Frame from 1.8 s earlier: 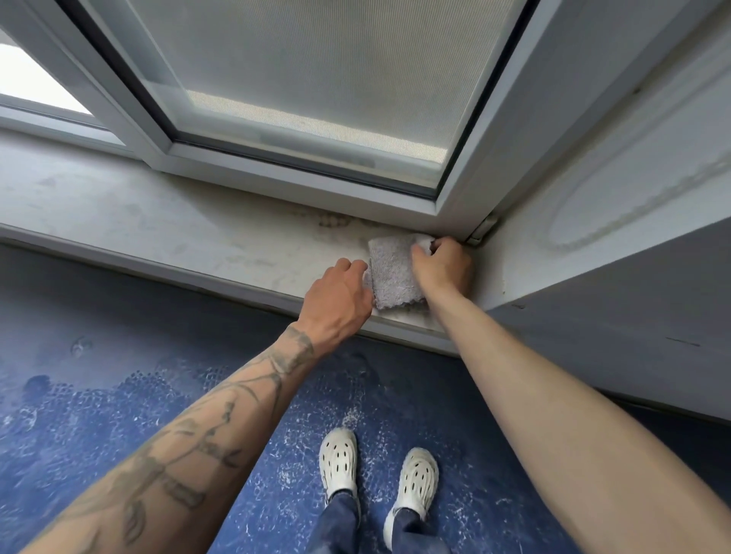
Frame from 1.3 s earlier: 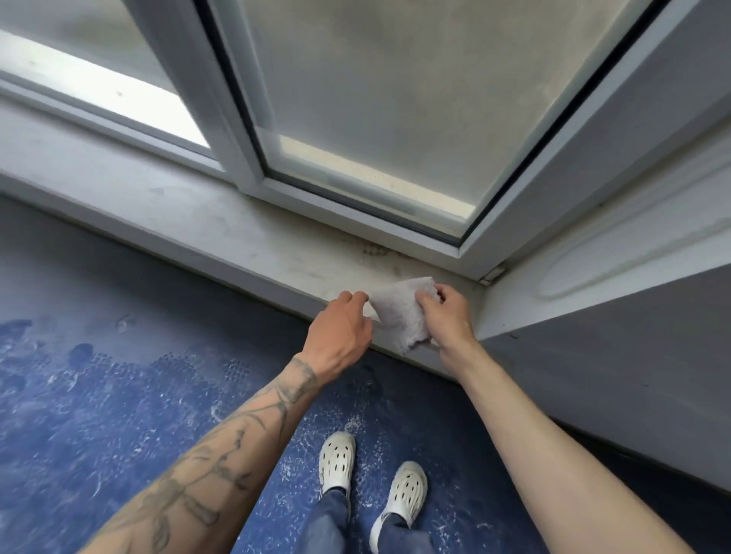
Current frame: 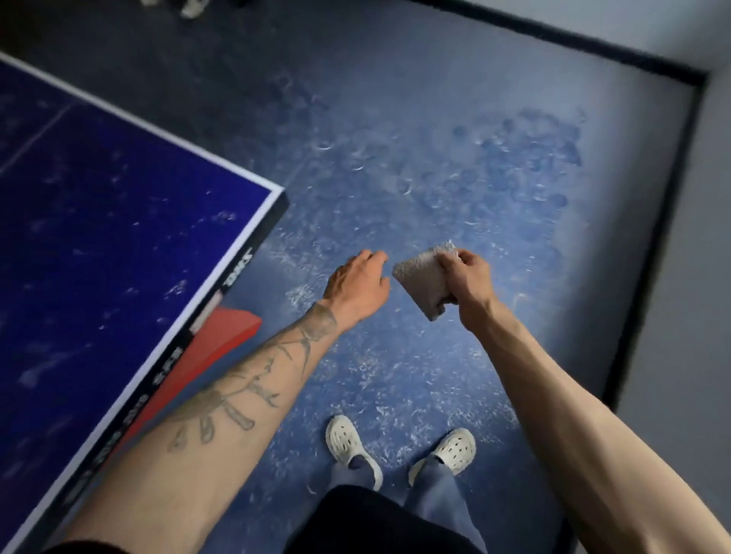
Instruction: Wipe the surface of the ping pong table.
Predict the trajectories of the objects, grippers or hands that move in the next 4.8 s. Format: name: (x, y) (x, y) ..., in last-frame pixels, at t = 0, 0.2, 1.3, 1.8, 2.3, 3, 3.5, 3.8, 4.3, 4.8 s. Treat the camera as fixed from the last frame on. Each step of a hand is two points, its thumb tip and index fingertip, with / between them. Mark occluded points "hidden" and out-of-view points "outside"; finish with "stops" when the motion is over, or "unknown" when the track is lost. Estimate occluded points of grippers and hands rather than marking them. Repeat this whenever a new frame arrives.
light gray rag with scalloped edges: (427, 280) (329, 258) (116, 145) (92, 123) (62, 138) (86, 129) (68, 132) (74, 126) (66, 130) (60, 148)
left hand: (382, 275)/(380, 257) (277, 259)/(276, 241) (63, 181)/(55, 175) (46, 170)/(39, 167) (46, 172)/(41, 172) (58, 184)/(44, 182) stops
right hand: (440, 258)/(438, 263) (335, 235)/(333, 236) (91, 119)/(93, 122) (66, 97)/(70, 101) (48, 127)/(63, 131) (61, 131)/(60, 117) (44, 135)/(37, 122) (50, 128)/(44, 114) (40, 134)/(34, 121) (39, 152)/(29, 141)

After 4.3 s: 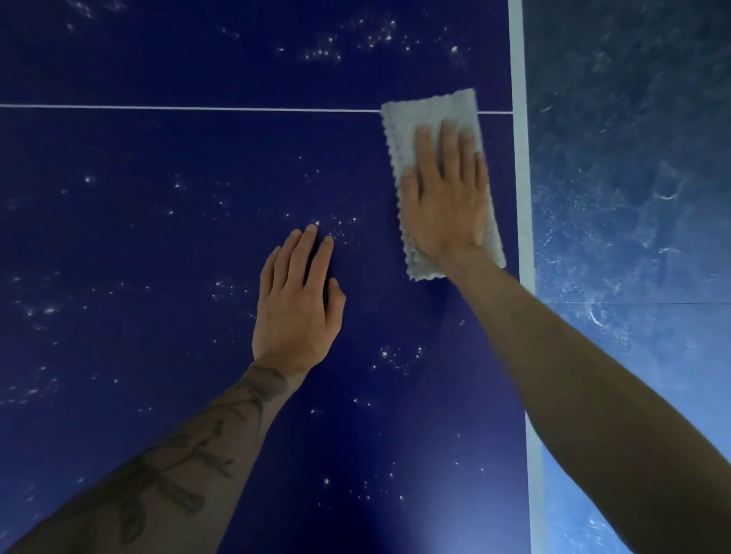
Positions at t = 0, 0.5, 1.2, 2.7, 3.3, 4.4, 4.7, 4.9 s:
light gray rag with scalloped edges: (442, 184) (400, 215) (443, 199) (424, 310) (472, 276) (404, 338) (454, 329) (376, 376)
left hand: (327, 275)/(318, 237) (325, 276)/(314, 237) (325, 276)/(312, 241) (316, 337)/(298, 295) (316, 334)/(298, 296) (317, 338)/(300, 297) (295, 404)/(282, 360) (293, 411)/(278, 366)
right hand: (408, 166)/(428, 122) (370, 202)/(380, 155) (412, 183)/(427, 139) (391, 301)/(398, 252) (442, 258)/(462, 213) (372, 326)/(387, 277) (423, 307)/(452, 262) (342, 368)/(349, 317)

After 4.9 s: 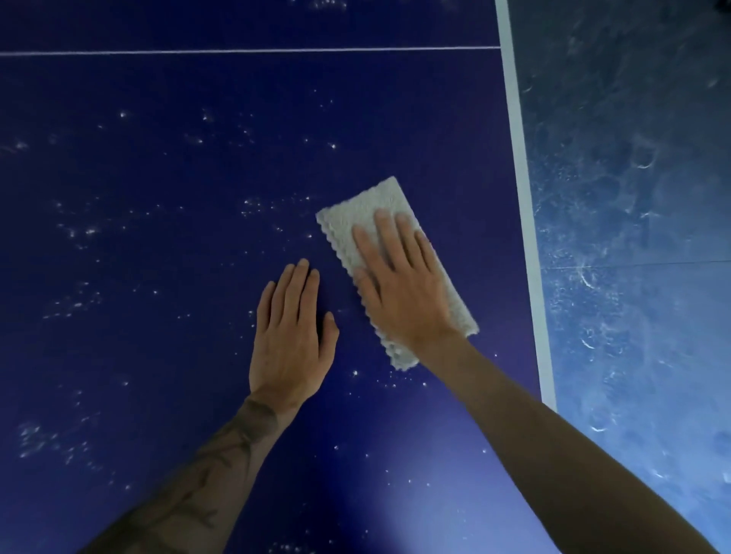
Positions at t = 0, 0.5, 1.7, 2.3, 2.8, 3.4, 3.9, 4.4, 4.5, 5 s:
light gray rag with scalloped edges: (396, 273) (428, 293) (462, 284) (428, 339) (406, 359) (498, 352) (512, 364) (472, 372) (432, 376) (401, 414)
left hand: (322, 311)/(305, 273) (321, 312)/(306, 273) (320, 310)/(307, 274) (313, 346)/(292, 308) (311, 345)/(291, 307) (309, 344)/(292, 307) (311, 345)/(294, 310) (313, 425)/(302, 386) stops
right hand: (366, 266)/(369, 223) (397, 284)/(401, 240) (429, 267)/(450, 226) (394, 328)/(404, 282) (371, 357)/(372, 308) (467, 333)/(483, 291) (487, 345)/(504, 303) (443, 352)/(466, 308) (399, 359)/(418, 312) (367, 405)/(377, 353)

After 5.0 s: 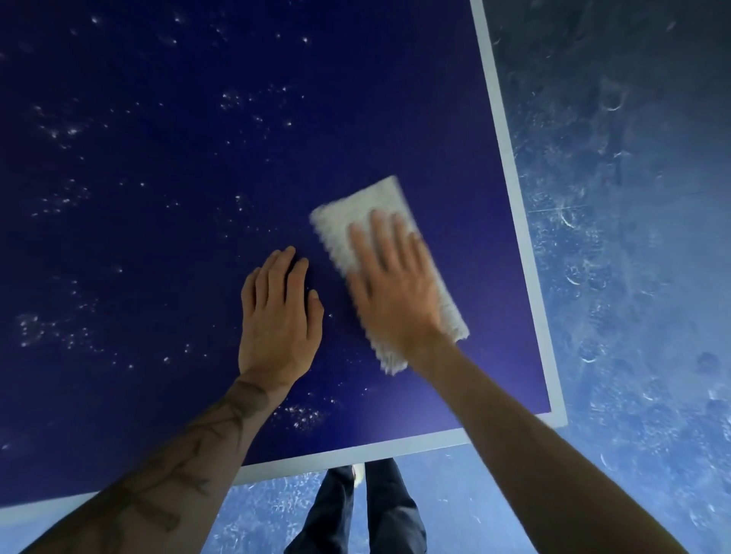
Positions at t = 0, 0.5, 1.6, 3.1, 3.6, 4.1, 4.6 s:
light gray rag with scalloped edges: (389, 274) (411, 311) (500, 356) (453, 350) (376, 354) (340, 351) (320, 317)
left hand: (306, 292)/(295, 263) (306, 291)/(296, 262) (303, 339)/(288, 306) (273, 346)/(265, 313) (209, 337)/(201, 303) (185, 330)/(183, 301) (175, 303)/(168, 270)
right hand: (356, 266)/(362, 220) (379, 301)/(384, 255) (467, 342)/(474, 298) (426, 329)/(454, 289) (346, 333)/(377, 292) (309, 329)/(344, 290) (288, 299)/(318, 257)

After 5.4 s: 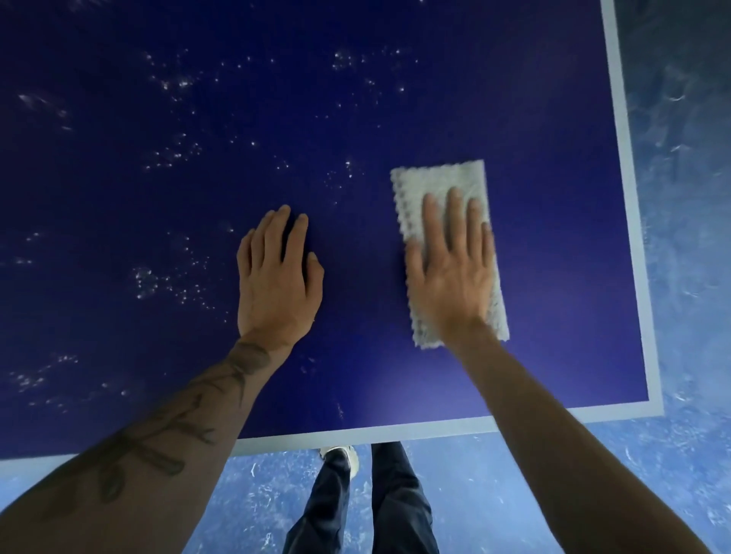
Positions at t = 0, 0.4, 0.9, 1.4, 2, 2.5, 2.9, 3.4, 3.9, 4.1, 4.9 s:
light gray rag with scalloped edges: (449, 254) (431, 255) (439, 224) (434, 201) (422, 127) (406, 76) (413, 48) (399, 28) outside (405, 18) (343, 15)
left hand: (304, 251)/(293, 216) (305, 251)/(293, 217) (307, 252)/(293, 217) (303, 251)/(291, 217) (283, 158)/(264, 124) (283, 135)/(264, 103) (282, 137)/(265, 103) (281, 139)/(264, 105) (281, 140)/(265, 108) stops
right hand: (418, 239)/(440, 195) (399, 244)/(411, 199) (406, 215)/(414, 170) (403, 184)/(422, 141) (389, 109)/(417, 66) (372, 54)/(395, 11) (379, 30)/outside (361, 10)/outside outside (368, 10)/outside (307, 10)/outside

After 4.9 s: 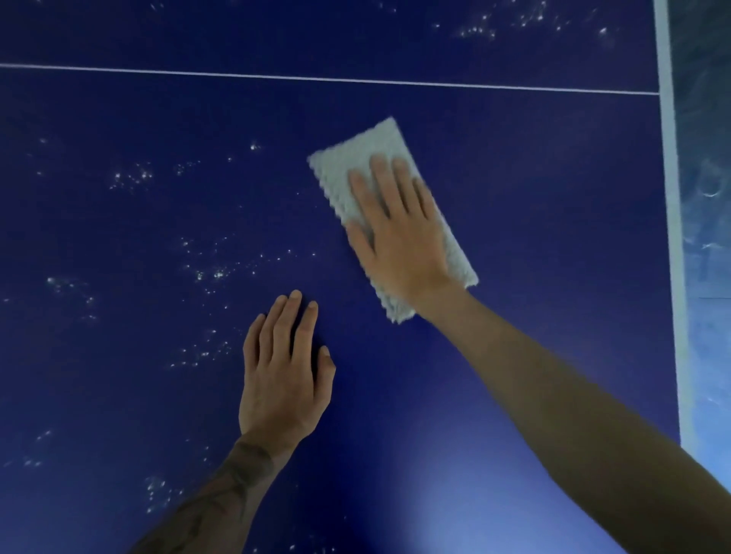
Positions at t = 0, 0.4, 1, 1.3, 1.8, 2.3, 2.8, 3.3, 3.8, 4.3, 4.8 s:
light gray rag with scalloped edges: (393, 219) (409, 179) (339, 225) (347, 178) (293, 171) (276, 203) (260, 251) (264, 287) (280, 313) (302, 339) (283, 351)
left hand: (317, 345)/(302, 304) (317, 345)/(304, 305) (295, 346)/(285, 304) (193, 330)/(174, 293) (194, 329)/(171, 289) (192, 329)/(169, 290) (191, 329)/(168, 289) (188, 329)/(168, 290) (184, 332)/(168, 293) (183, 332)/(168, 294) (147, 390)/(135, 349)
right hand: (356, 217)/(365, 166) (373, 165)/(396, 120) (300, 222)/(308, 172) (310, 162)/(337, 116) (250, 160)/(270, 110) (231, 196)/(249, 146) (219, 245)/(234, 194) (226, 281)/(237, 231) (243, 308)/(253, 258) (266, 337)/(269, 286) (244, 344)/(254, 291)

